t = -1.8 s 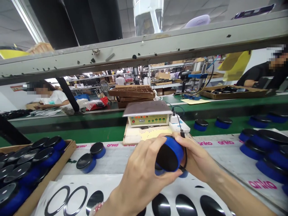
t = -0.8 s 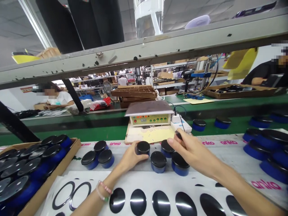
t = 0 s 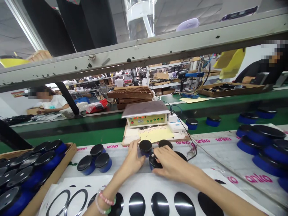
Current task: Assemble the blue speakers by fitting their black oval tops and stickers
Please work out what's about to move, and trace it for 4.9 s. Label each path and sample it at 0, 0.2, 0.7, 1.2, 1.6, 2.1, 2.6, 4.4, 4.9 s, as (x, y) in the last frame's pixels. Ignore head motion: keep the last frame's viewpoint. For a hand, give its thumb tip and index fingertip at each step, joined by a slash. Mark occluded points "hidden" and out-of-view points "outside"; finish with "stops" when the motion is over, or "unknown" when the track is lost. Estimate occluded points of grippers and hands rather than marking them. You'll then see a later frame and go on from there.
blue speaker with black top: (155, 160) (154, 158) (156, 162) (165, 166) (163, 167) (161, 164) (160, 147) stops
black test cable with plug: (194, 147) (188, 149) (184, 145) (172, 134) (170, 134) (169, 134) (178, 134) stops
left hand: (142, 156)/(142, 141) (153, 173)/(150, 145) (160, 177)/(151, 140) (186, 191)/(155, 151) (184, 191)/(153, 148) (181, 183)/(155, 148) (160, 161)/(151, 138) unknown
right hand: (156, 169)/(160, 164) (158, 163)/(157, 158) (154, 157)/(159, 157) (169, 143)/(172, 150) (165, 146)/(166, 151) (164, 144)/(166, 151) (165, 138)/(178, 146) (167, 144)/(174, 146) (168, 142)/(172, 143)

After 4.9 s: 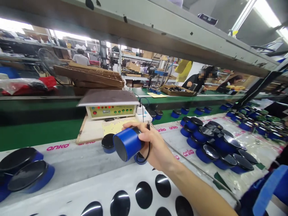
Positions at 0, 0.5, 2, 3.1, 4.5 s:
blue speaker with black top: (128, 143) (123, 147) (97, 143) (58, 152) (58, 152)
blue speaker with black top: (108, 143) (108, 143) (108, 143) (116, 148) (116, 150)
blue speaker with black top: (142, 157) (142, 157) (142, 157) (142, 157) (129, 162)
black test cable with plug: (148, 127) (144, 131) (144, 131) (154, 133) (143, 132)
right hand: (137, 137)/(141, 138) (129, 139)/(142, 145) (128, 140)/(126, 132) (126, 145)/(129, 142) (130, 161)/(134, 157)

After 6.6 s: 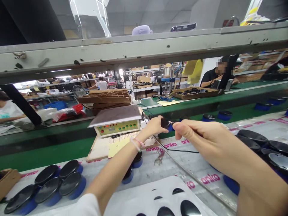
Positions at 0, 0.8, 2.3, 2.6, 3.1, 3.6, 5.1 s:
blue speaker with black top: (167, 124) (97, 173) (91, 180) (107, 162) (143, 172) stops
blue speaker with black top: hidden hidden hidden hidden (165, 124) hidden (104, 172)
black test cable with plug: (180, 151) (131, 143) (124, 147) (155, 152) (178, 147) (203, 141) (136, 140)
left hand: (169, 120)/(166, 119) (89, 173)/(104, 151) (98, 192)/(91, 156) (114, 173)/(110, 150) (166, 128)/(162, 118) unknown
right hand: (175, 125)/(182, 143) (114, 170)/(131, 183) (107, 179)/(111, 188) (154, 142)/(153, 135) unknown

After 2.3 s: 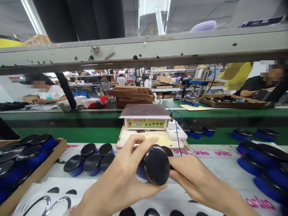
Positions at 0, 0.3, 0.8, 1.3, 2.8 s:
blue speaker with black top: (154, 164) (154, 152) (177, 172) stops
blue speaker with black top: hidden hidden (208, 129) hidden (166, 161)
black test cable with plug: (179, 143) (234, 155) (270, 157) outside (187, 139)
left hand: (158, 177)/(159, 143) (162, 164)/(157, 142) (210, 134)/(204, 122) unknown
right hand: (165, 168)/(165, 177) (238, 145)/(225, 138) unknown

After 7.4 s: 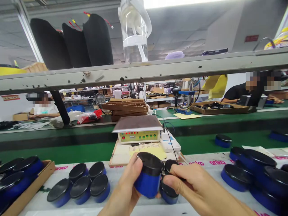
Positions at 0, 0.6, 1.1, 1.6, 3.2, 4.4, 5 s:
blue speaker with black top: (149, 174) (153, 173) (155, 176) (155, 176) (191, 184) stops
blue speaker with black top: hidden hidden hidden hidden hidden (212, 126) (198, 136)
black test cable with plug: (174, 150) (170, 146) (164, 147) (164, 149) (243, 181) hidden hidden
left hand: (144, 157)/(152, 156) (159, 187)/(153, 166) (160, 190)/(147, 176) (159, 192)/(144, 176) outside (192, 121)/(191, 119) (206, 132)/(195, 127)
right hand: (163, 173)/(168, 194) (163, 174)/(165, 182) (160, 178)/(162, 186) (162, 179)/(164, 189) (254, 149)/(246, 153) unknown

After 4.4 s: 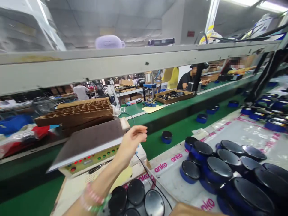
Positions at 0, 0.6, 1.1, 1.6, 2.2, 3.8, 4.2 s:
blue speaker with black top: (167, 137) (152, 162) hidden outside hidden (180, 172) outside
left hand: (148, 134)/(148, 129) (159, 157)/(151, 143) unknown

